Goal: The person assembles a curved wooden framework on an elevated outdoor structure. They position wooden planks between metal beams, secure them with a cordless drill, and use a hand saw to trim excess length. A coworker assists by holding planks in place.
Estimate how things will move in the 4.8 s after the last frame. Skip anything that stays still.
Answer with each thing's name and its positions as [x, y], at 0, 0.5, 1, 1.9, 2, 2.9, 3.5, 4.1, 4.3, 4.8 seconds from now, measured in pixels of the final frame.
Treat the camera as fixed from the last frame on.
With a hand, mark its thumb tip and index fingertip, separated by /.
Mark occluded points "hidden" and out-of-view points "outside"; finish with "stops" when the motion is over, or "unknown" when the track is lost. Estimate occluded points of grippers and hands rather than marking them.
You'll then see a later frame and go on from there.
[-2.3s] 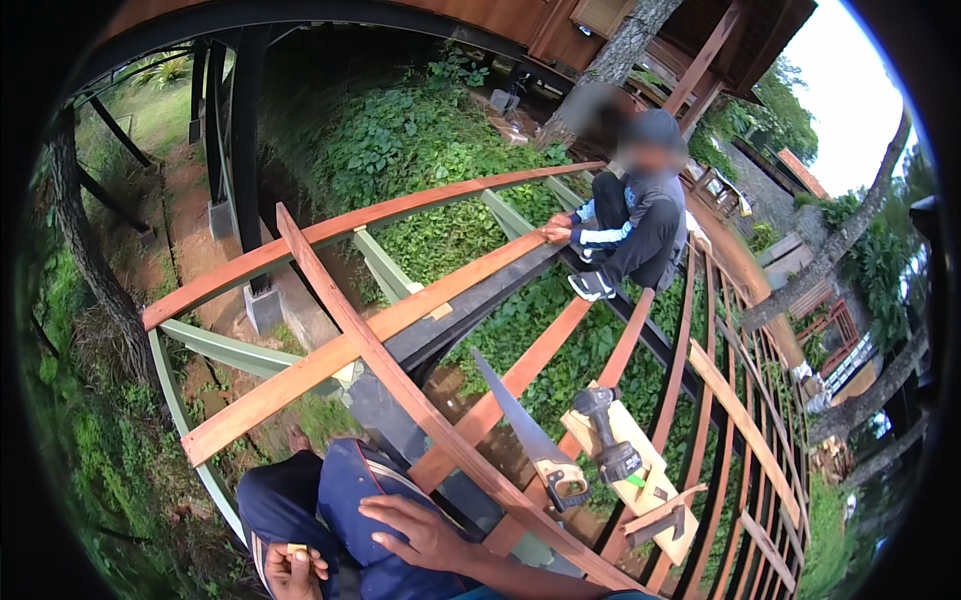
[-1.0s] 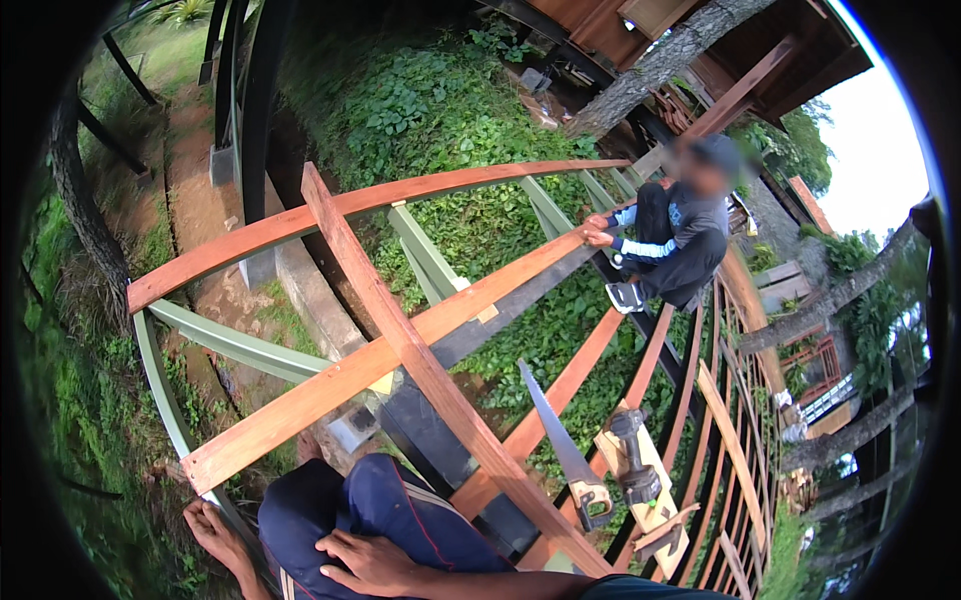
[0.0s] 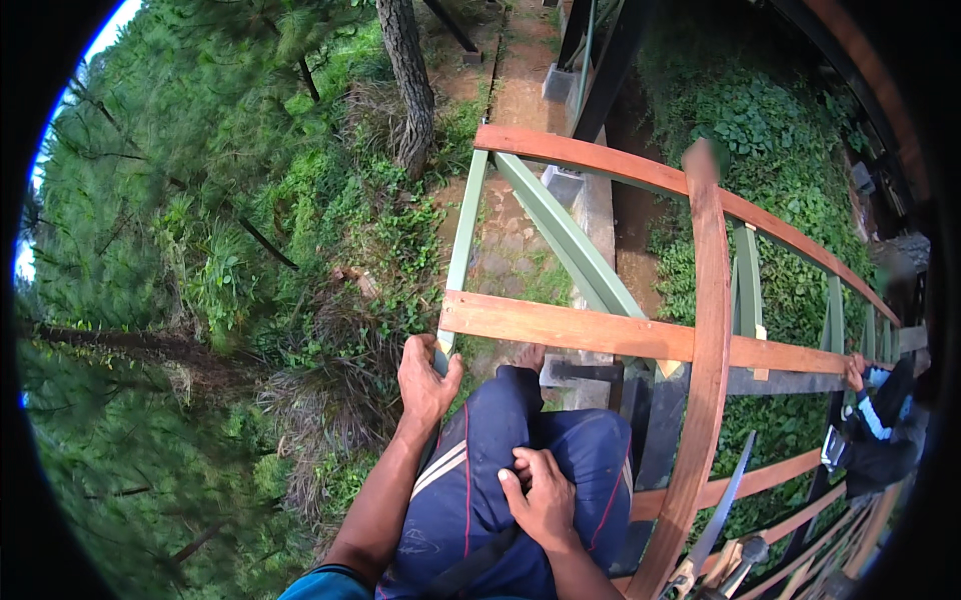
left hand: [454, 354]/[433, 344] [458, 339]/[436, 334] [440, 339]/[428, 337] [441, 340]/[428, 341] [442, 340]/[428, 341] [411, 279]/[413, 274] [448, 277]/[448, 279] [436, 283]/[437, 281] [437, 287]/[442, 283] [453, 296]/[450, 294]
right hand: [504, 474]/[518, 455] [570, 355]/[547, 352] [557, 333]/[544, 328] [548, 336]/[543, 329] [549, 333]/[543, 327] [542, 332]/[535, 329] stops

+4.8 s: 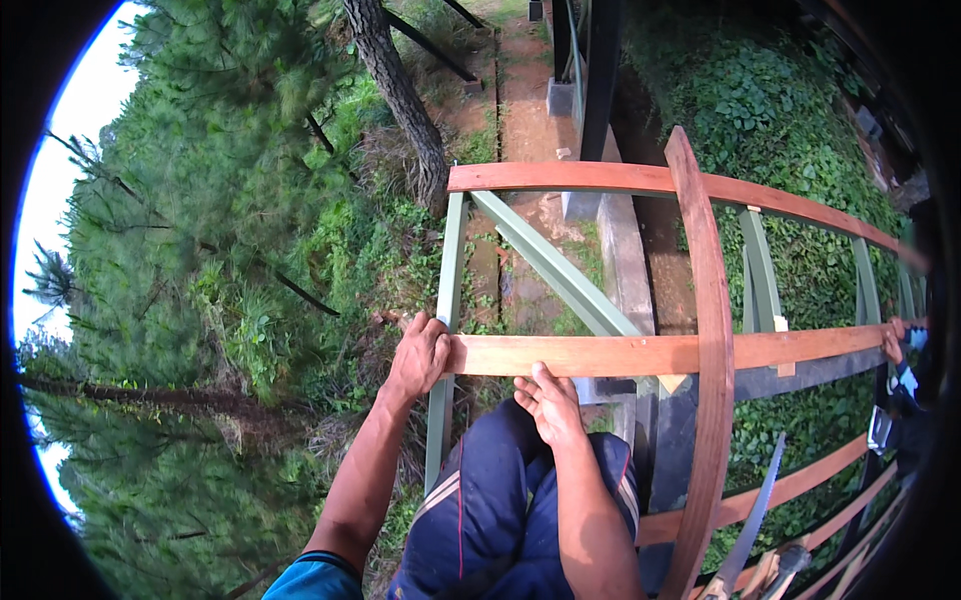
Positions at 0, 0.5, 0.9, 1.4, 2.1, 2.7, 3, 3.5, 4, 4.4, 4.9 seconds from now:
gray cordless drill: [777, 578] [777, 578] [777, 578] [777, 578] [777, 578] [777, 578] [777, 578] [777, 578] [777, 578] [782, 559] [839, 569]
light orange wooden plank: [664, 355] [663, 354] [647, 344] stops
long reddish-brown wooden plank: [712, 438] [712, 438] [712, 438] [702, 450] [622, 451] [619, 448] [647, 466] [701, 509] [685, 455] stops
left hand: [445, 338]/[445, 336] [448, 382]/[434, 331] [446, 377]/[429, 325] [453, 454]/[467, 447] [468, 458]/[465, 444] [470, 460]/[468, 448] [469, 455]/[468, 445] [441, 438]/[445, 429] [414, 418]/[414, 414] [402, 423]/[406, 419] [412, 421]/[415, 417]
right hand: [538, 365]/[537, 363] [540, 364]/[533, 354] [534, 385]/[531, 378] [687, 481]/[714, 472] [647, 495]/[653, 498] [651, 498]/[661, 493] [658, 491]/[684, 486] [693, 494]/[723, 474] [752, 587]/[766, 580] [768, 556]/[791, 550] [809, 583]/[824, 581]

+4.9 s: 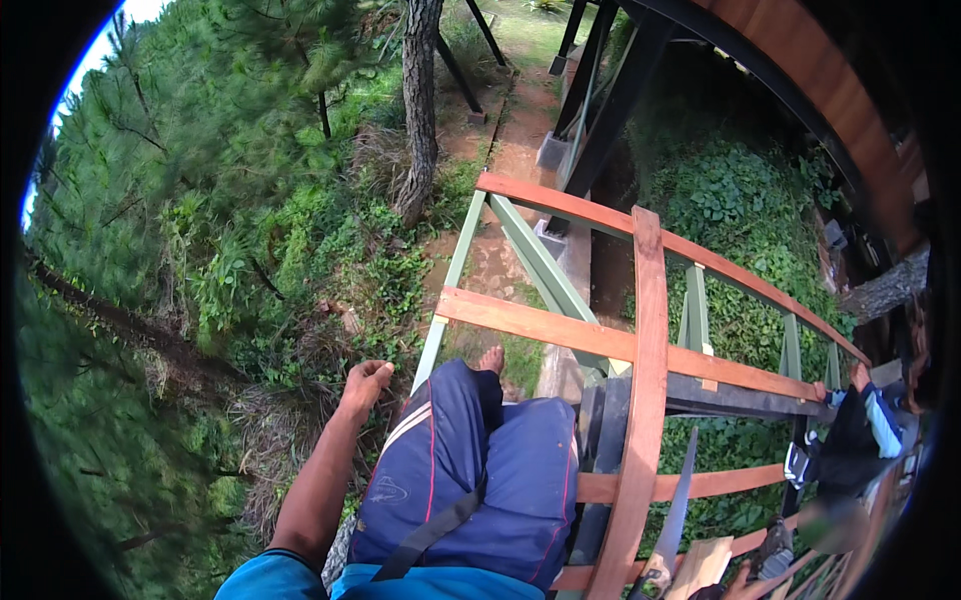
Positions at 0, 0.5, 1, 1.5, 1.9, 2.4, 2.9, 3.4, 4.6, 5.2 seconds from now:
gray cordless drill: [773, 552] [656, 382] [525, 292] [522, 286] [533, 289] [530, 290] [516, 295] [512, 323] [620, 517] [613, 567]
left hand: [392, 364]/[391, 366] [452, 330]/[437, 336] [457, 333]/[443, 339] [457, 330]/[446, 339] [459, 330]/[446, 343] [461, 330]/[448, 345] [474, 332]/[450, 347] [476, 326]/[452, 342] [543, 303]/[512, 315] [523, 316]/[497, 298]
right hand: [745, 562]/[759, 566] [640, 411]/[650, 381] [523, 310]/[516, 297] [528, 305]/[515, 286] [551, 301]/[542, 289] [545, 293]/[535, 285] [524, 291]/[521, 278] [524, 347]/[516, 316] [595, 562]/[599, 561] [586, 586]/[636, 558]

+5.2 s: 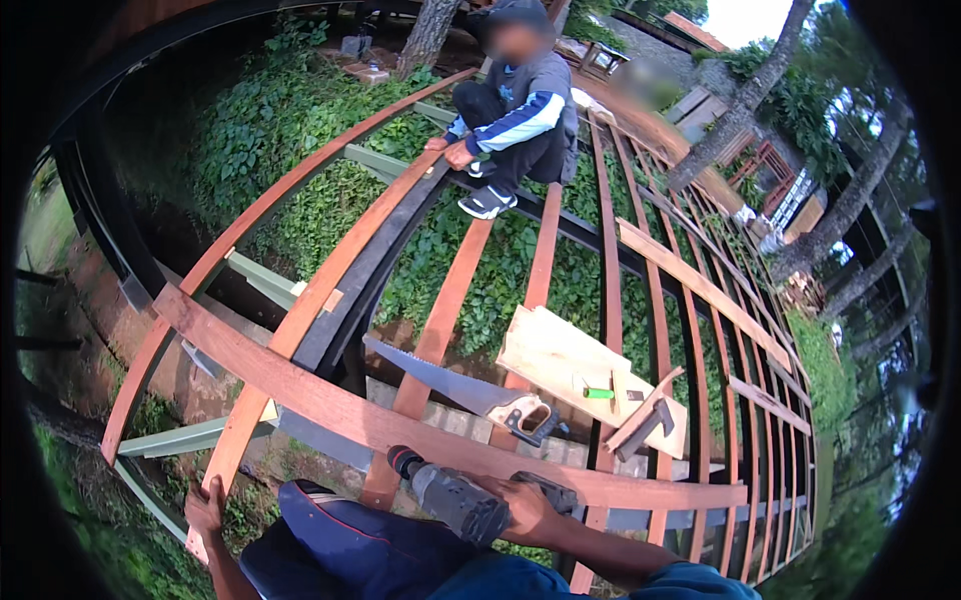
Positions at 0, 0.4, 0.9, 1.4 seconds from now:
gray cordless drill: [466, 504] [576, 379] [568, 358] [576, 360]
left hand: [219, 478]/[204, 490] [219, 510]/[192, 493] outside [219, 593]/[207, 586]
right hand: [485, 523]/[469, 470] [575, 399]/[584, 367] [569, 369]/[571, 340] [569, 380]/[576, 337]

